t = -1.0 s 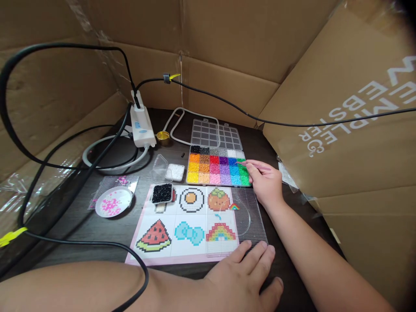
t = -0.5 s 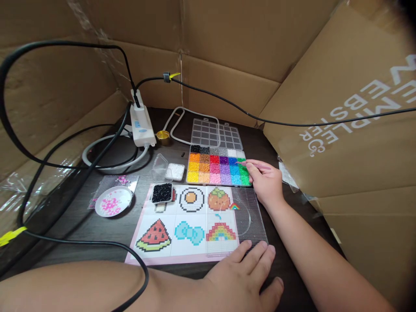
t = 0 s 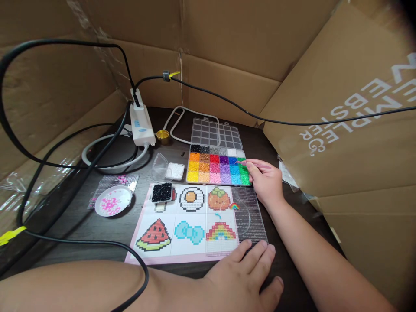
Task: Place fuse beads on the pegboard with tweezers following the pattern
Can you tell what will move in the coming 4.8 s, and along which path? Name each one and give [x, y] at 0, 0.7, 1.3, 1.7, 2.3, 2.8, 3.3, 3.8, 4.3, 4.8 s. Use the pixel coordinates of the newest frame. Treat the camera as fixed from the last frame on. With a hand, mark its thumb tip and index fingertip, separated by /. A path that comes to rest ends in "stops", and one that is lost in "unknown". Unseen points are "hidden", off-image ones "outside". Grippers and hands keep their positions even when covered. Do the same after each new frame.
pink tweezers: [255, 164] [258, 164] [263, 210] [254, 222] [253, 219] [253, 220] [251, 219] [250, 218] [264, 195] [257, 166]
light blue fuse bead: hidden hidden [233, 211] [225, 220] [224, 221] [224, 221] [223, 219] [221, 219] hidden hidden
left hand: [276, 302]/[279, 281] [276, 303]/[280, 281] outside/[282, 281] outside/[284, 282] outside/[283, 284] outside/[282, 282] outside/[283, 282] outside/[284, 283] outside/[281, 282] [276, 306]/[279, 281]
right hand: [246, 162]/[244, 161] [251, 161]/[248, 160] [262, 211]/[257, 206] [246, 220]/[239, 219] [245, 219]/[238, 218] [244, 218]/[238, 216] [244, 219]/[237, 217] [242, 219]/[236, 217] [261, 196]/[255, 192] [251, 165]/[248, 163]

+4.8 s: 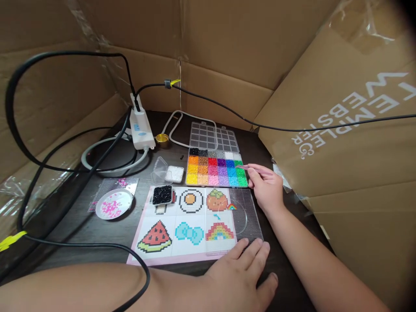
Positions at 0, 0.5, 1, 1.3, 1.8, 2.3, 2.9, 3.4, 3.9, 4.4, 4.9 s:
pink tweezers: [254, 169] [252, 173] [252, 175] [253, 175] [253, 174] [254, 173] [254, 173] [276, 179] [256, 218] [249, 219] [249, 219]
light blue fuse bead: hidden hidden hidden hidden hidden hidden hidden [247, 175] [228, 219] [223, 220] [223, 220]
left hand: [272, 301]/[275, 278] [272, 298]/[275, 279] [272, 298]/[275, 278] [272, 298]/[275, 278] [273, 301]/[276, 279] [272, 300]/[275, 278] [273, 301]/[277, 279] outside/[280, 279] stops
right hand: [248, 168]/[245, 167] [247, 171]/[243, 171] [246, 173]/[242, 172] [246, 172]/[243, 171] [246, 172]/[242, 171] [247, 172]/[243, 172] [247, 172]/[244, 172] [269, 176]/[267, 175] [248, 218]/[243, 216] [241, 219]/[235, 217] [240, 219]/[234, 218]

